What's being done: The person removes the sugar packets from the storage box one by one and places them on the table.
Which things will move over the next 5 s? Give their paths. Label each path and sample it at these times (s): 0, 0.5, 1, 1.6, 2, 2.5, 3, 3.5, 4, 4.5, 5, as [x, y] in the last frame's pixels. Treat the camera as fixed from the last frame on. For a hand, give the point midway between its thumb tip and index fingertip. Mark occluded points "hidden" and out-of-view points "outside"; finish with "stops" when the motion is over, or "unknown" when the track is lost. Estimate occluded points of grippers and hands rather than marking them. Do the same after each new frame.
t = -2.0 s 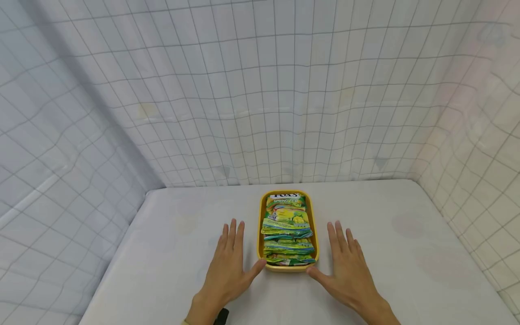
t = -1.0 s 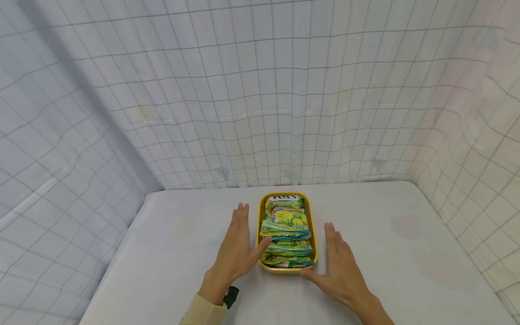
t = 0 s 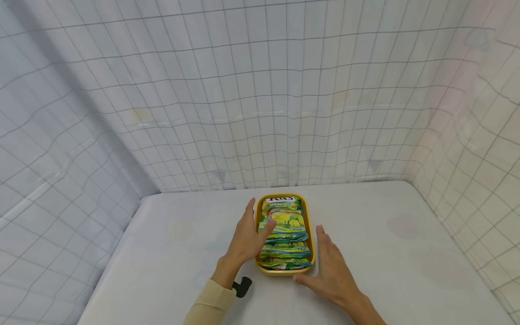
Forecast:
left hand: [256, 208] [261, 207] [263, 208] [265, 209] [266, 213] [266, 212] [264, 209] [267, 206] [268, 208] [266, 208] [256, 206]

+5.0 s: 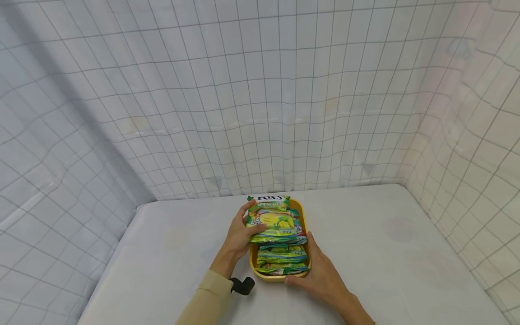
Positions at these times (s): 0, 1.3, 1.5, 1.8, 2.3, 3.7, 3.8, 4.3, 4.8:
green and yellow Fox's candy packet: [273, 218] [234, 222] [228, 222] [222, 222] [221, 228] [226, 232] stops
left hand: [252, 211] [214, 217] [209, 218] [203, 218] [203, 222] [209, 225] stops

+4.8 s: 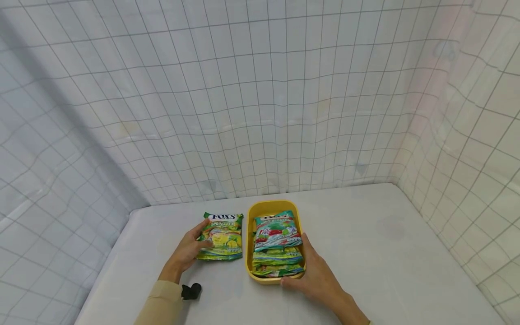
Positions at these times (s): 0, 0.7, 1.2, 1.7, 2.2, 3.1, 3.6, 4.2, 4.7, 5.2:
left hand: [203, 230] [198, 228] [196, 222] [200, 216] [205, 213] [214, 209] [224, 210] [238, 212] [248, 218] [253, 223]

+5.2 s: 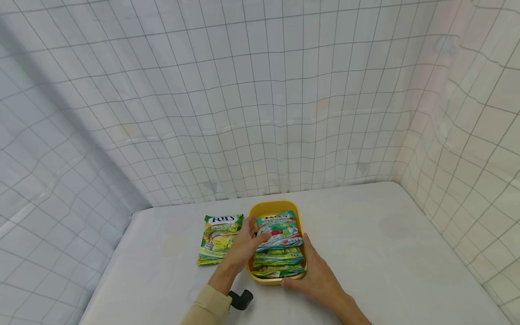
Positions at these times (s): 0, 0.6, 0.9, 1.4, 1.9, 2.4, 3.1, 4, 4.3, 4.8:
teal and red Fox's candy packet: [278, 230] [278, 230] [278, 229] [278, 230] [278, 229] [277, 229] [278, 230] [274, 233] [271, 234] [264, 235]
left hand: [253, 223] [256, 224] [258, 225] [261, 225] [263, 223] [263, 220] [264, 226] [259, 229] [256, 230] [247, 232]

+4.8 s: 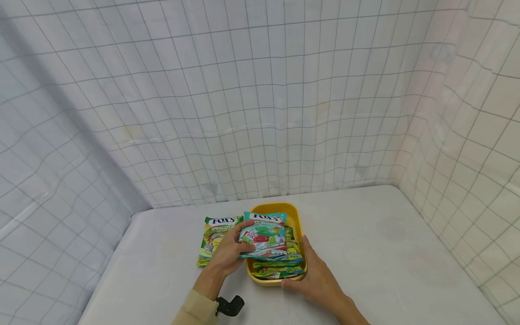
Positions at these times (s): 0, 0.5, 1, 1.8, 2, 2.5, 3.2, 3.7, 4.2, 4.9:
teal and red Fox's candy packet: [264, 236] [251, 238] [233, 233] [210, 229] [204, 228] [193, 228] [183, 231] [178, 238] [184, 241] [184, 240]
left hand: [247, 233] [233, 235] [217, 232] [194, 231] [187, 230] [176, 230] [163, 233] [158, 238] [161, 241] [163, 243]

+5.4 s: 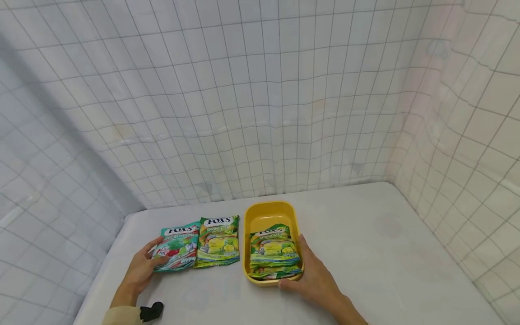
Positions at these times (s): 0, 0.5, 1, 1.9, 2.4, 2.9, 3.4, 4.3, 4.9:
left hand: [158, 245] [149, 244] [149, 236] [176, 228] [187, 229] [195, 228] [209, 225] [236, 231] [248, 236]

